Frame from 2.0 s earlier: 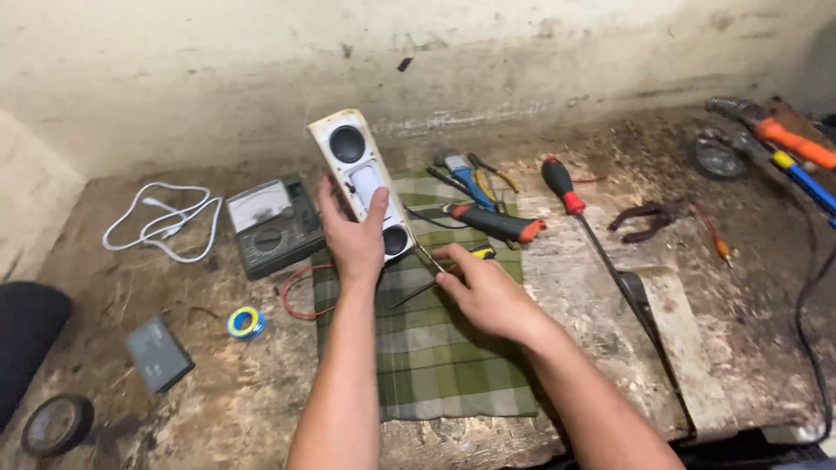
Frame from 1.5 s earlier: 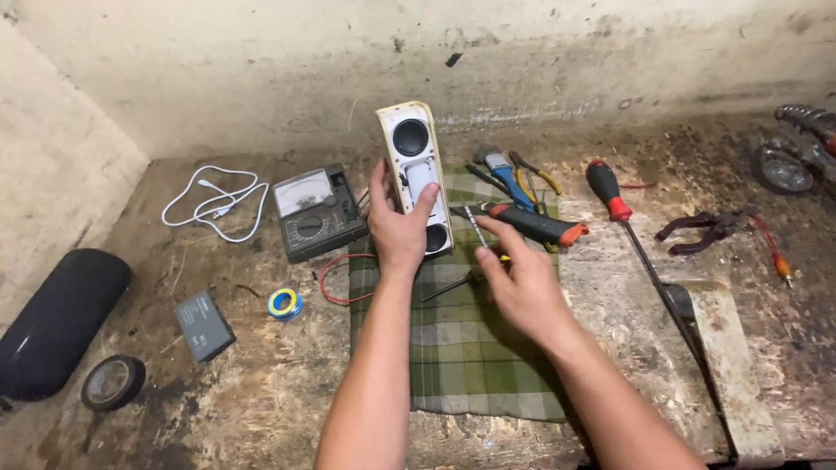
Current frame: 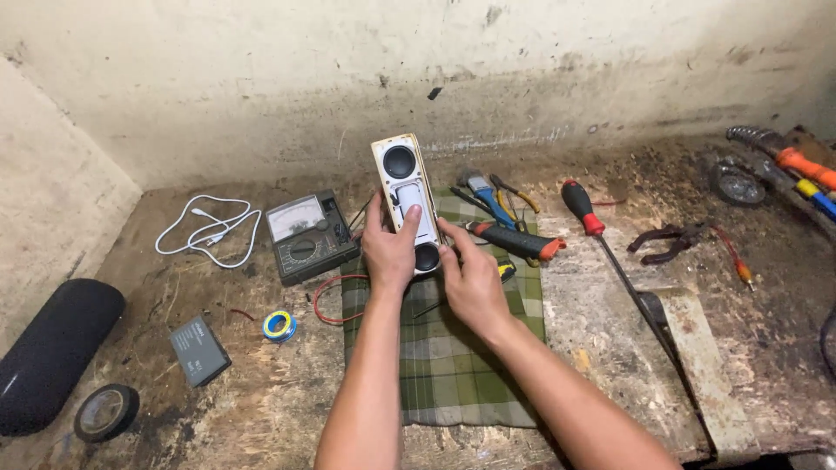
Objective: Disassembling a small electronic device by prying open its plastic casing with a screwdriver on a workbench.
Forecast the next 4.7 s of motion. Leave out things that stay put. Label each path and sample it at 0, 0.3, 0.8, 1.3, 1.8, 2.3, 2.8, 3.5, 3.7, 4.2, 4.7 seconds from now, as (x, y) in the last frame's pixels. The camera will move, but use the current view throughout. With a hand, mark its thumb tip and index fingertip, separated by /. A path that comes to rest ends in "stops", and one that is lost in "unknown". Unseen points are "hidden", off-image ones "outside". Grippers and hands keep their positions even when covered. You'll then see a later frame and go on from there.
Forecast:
small screwdriver with translucent amber handle: (448, 244) (451, 235) (455, 246) (453, 204) (441, 203) (435, 202) (438, 201) (437, 204) (435, 205) (443, 201) (433, 212)
right hand: (445, 247)/(436, 217) (457, 235)/(443, 217) (460, 251)/(450, 225) (459, 215)/(447, 184) (444, 209)/(433, 179) (441, 210)/(431, 183) (444, 209)/(436, 182) (441, 211)/(432, 184) (439, 212)/(431, 184) (450, 208)/(441, 186) (429, 205)/(431, 177)

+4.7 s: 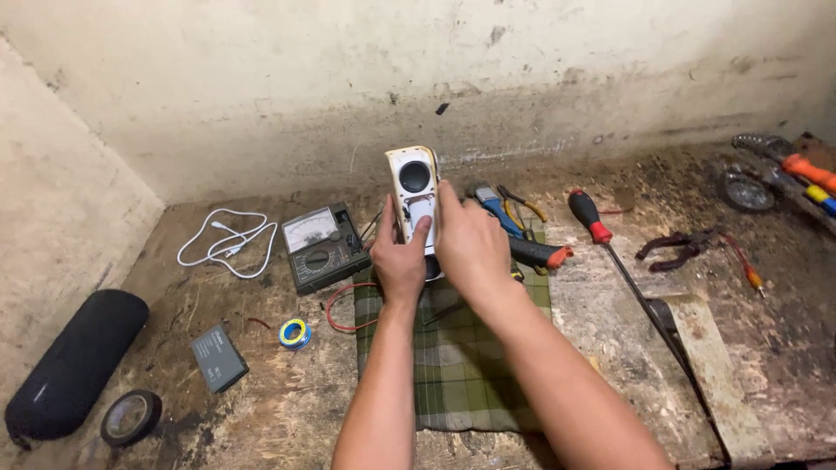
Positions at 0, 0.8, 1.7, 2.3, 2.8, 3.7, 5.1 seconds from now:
white portable speaker: (417, 210) (388, 224) (399, 217) (416, 212) (390, 210) (421, 212) (393, 210)
small screwdriver with translucent amber handle: (443, 222) (427, 240) (443, 239) (451, 235) (456, 238) (467, 210) (452, 204)
left hand: (428, 218)/(387, 197) (392, 194)/(362, 197) (396, 190)/(381, 188) (406, 192)/(389, 176) (372, 182)/(357, 180) (415, 214)/(404, 190) (351, 182)/(388, 185)
right hand: (439, 215)/(440, 189) (428, 253)/(414, 224) (448, 249)/(434, 230) (452, 246)/(445, 233) (461, 254)/(446, 234) (467, 228)/(467, 205) (456, 228)/(458, 202)

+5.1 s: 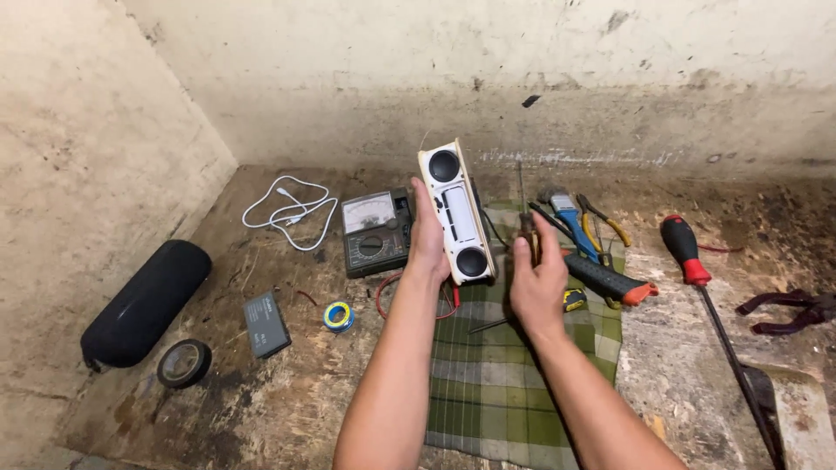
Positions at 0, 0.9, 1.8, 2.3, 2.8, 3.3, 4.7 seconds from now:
white portable speaker: (456, 211) (469, 211) (472, 214) (473, 213) (481, 217) (468, 211) (458, 220)
small screwdriver with translucent amber handle: (524, 215) (501, 223) (506, 225) (510, 214) (518, 217) (527, 212) (490, 229)
left hand: (417, 177)/(455, 181) (442, 177)/(470, 183) (448, 181)/(472, 188) (449, 181)/(473, 179) (468, 188)/(481, 183) (434, 183)/(473, 177) (432, 191)/(469, 186)
right hand: (523, 242)/(531, 214) (506, 248)/(508, 225) (509, 244)/(512, 221) (520, 238)/(520, 212) (524, 240)/(534, 214) (529, 238)/(544, 209) (501, 246)/(500, 225)

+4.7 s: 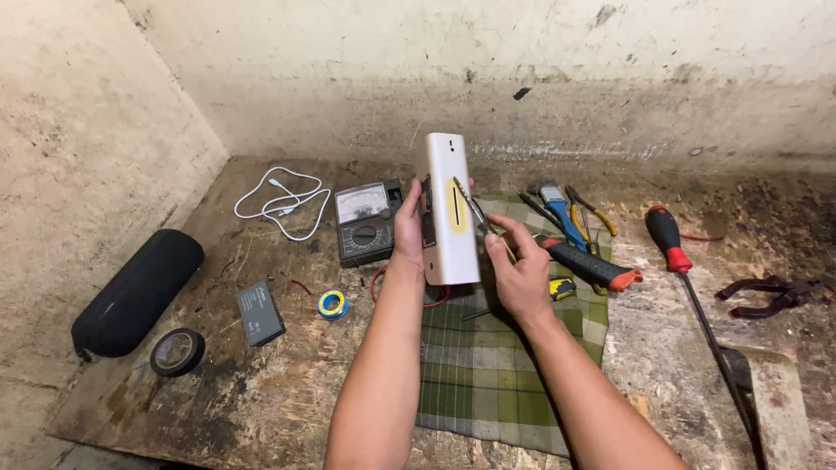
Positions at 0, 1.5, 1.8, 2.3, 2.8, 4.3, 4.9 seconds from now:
white portable speaker: (449, 210) (464, 208) (464, 209) (470, 209) (466, 198) (446, 203) (450, 201)
small screwdriver with translucent amber handle: (481, 218) (552, 217) (551, 221) (522, 229) (512, 232) (510, 237) (499, 223)
left hand: (424, 182)/(460, 177) (474, 196)/(435, 168) (473, 197)/(436, 170) (479, 198)/(452, 177) (489, 211)/(440, 189) (417, 177)/(444, 173) (425, 174)/(435, 164)
right hand: (491, 235)/(490, 214) (561, 213)/(578, 211) (565, 217)/(571, 215) (507, 230)/(507, 220) (505, 229)/(502, 214) (494, 241)/(509, 220) (498, 253)/(506, 211)

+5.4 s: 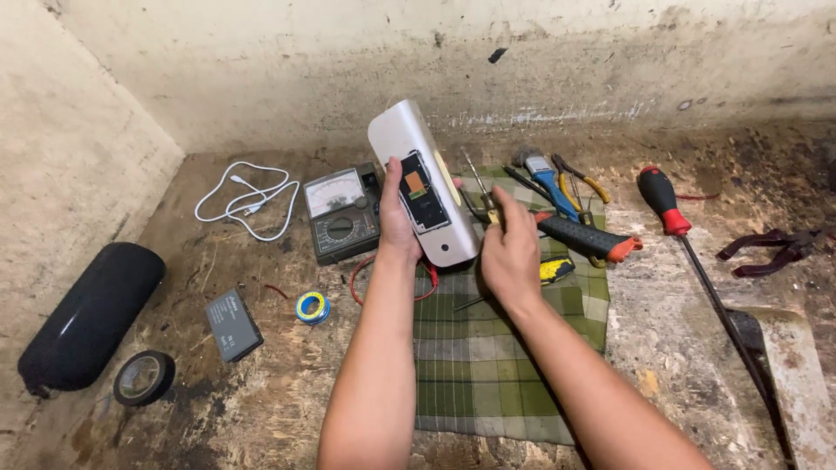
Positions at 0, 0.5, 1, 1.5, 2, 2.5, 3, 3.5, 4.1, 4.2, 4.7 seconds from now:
white portable speaker: (423, 184) (442, 196) (441, 197) (444, 201) (439, 191) (440, 192) (444, 194) (437, 191) (438, 193) (437, 193) (460, 196)
small screwdriver with translucent amber handle: (486, 196) (472, 199) (507, 190) (505, 214) stops
black and orange utility knife: (585, 236) (585, 236) (585, 236) (584, 226) (490, 201) (498, 201) (500, 206) (497, 216) (497, 226) (497, 225) (552, 227)
left hand: (400, 161)/(435, 158) (418, 159)/(439, 164) (414, 159)/(450, 162) (435, 164)/(444, 181) (430, 165)/(421, 157) (433, 165)/(421, 153) (436, 169)/(415, 151) (431, 168)/(417, 154) (429, 167)/(417, 159) (428, 168)/(416, 159) (460, 173)/(436, 156)
right hand: (494, 230)/(493, 190) (488, 216)/(481, 195) (504, 216)/(512, 183) (554, 227)/(562, 209) (464, 192)/(467, 182) (468, 189)/(471, 182) (468, 197)/(477, 198) (466, 207)/(473, 212) (466, 219)/(475, 223) (467, 219)/(475, 224) (493, 228)/(497, 229)

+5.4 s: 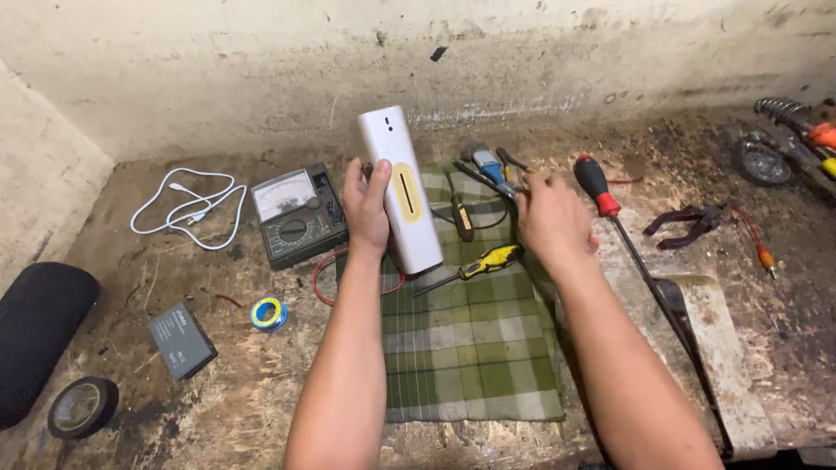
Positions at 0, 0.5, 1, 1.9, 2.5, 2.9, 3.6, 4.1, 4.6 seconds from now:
small screwdriver with translucent amber handle: (457, 206) (476, 200) (439, 203) (436, 210) (430, 225) (427, 226) (453, 215) stops
left hand: (385, 166)/(380, 159) (397, 166)/(383, 153) (379, 158)/(363, 148) (390, 161)/(364, 148) (389, 162)/(368, 145) (394, 160)/(372, 140) (356, 142)/(335, 148) (390, 154)/(381, 150) (368, 168)/(364, 156)
right hand: (519, 198)/(526, 187) (486, 204)/(490, 184) (452, 226)/(438, 200) (445, 233)/(433, 209) (442, 255)/(427, 229) (439, 258)/(428, 231) (440, 237)/(452, 216) (440, 234)/(445, 210) (443, 231)/(450, 210)

